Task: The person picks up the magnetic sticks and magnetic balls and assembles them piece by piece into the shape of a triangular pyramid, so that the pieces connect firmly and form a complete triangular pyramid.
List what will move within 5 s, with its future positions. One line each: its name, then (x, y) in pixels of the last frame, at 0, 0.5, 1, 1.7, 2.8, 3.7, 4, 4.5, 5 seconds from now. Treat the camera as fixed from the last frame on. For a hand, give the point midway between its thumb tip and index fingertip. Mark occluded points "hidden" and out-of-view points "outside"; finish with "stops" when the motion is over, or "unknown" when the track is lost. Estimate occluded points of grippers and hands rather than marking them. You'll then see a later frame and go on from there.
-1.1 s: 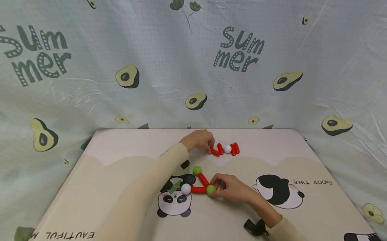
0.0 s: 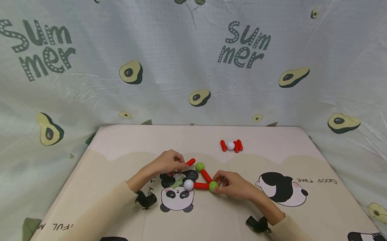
red magnetic stick: (190, 163) (192, 171) (195, 175) stops
left hand: (183, 169) (185, 178) (189, 178) (190, 182) (189, 182) stops
right hand: (210, 187) (211, 186) (211, 186) (208, 181) (208, 181) (212, 180) (220, 169) (240, 137) (239, 142)

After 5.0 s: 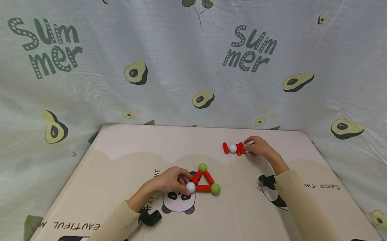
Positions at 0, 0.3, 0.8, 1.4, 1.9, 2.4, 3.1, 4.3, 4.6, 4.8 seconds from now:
red magnetic stick: (242, 147) (242, 148) (243, 149) (243, 151) (244, 148) (223, 171) (210, 178) stops
right hand: (241, 145) (241, 146) (239, 147) (240, 147) (241, 145) (220, 168) (207, 177) (231, 150) (239, 144) (236, 146)

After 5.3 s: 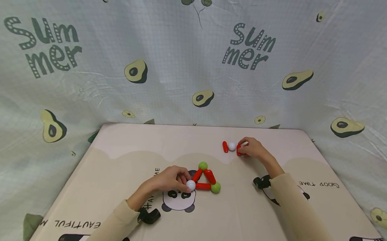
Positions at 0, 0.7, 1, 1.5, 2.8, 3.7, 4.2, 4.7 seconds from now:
red magnetic stick: (239, 150) (242, 153) (242, 147) (222, 147) (203, 168) stops
right hand: (235, 147) (239, 150) (239, 146) (219, 147) (200, 167) (218, 148) (225, 141) (221, 146)

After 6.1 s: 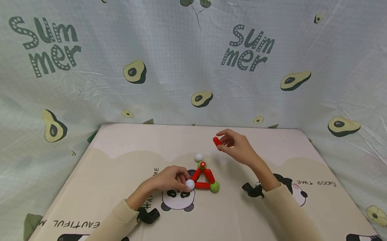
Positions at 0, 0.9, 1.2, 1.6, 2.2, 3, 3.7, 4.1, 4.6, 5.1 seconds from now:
red magnetic stick: (218, 143) (203, 181) stops
white magnetic ball: (199, 158) (199, 158) (199, 158) (199, 158) (199, 158) (199, 158) (199, 158) (178, 165) (179, 162) (187, 162)
left hand: (187, 186) (191, 193) (191, 193) (192, 192) (192, 191) (192, 191) (179, 173) (161, 152) (165, 154) (170, 153)
right hand: (215, 142) (201, 179) (198, 183) (198, 182) (199, 181) (218, 181) (219, 191) stops

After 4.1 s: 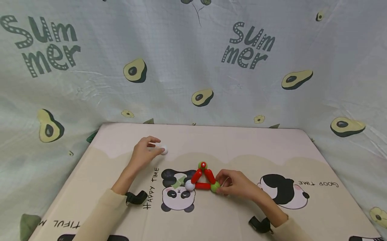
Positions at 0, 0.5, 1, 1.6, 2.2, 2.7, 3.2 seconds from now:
white magnetic ball: (164, 149) (165, 149) (169, 148) (196, 157) (205, 165) stops
left hand: (160, 146) (163, 148) (168, 148) (194, 157) (203, 166) stops

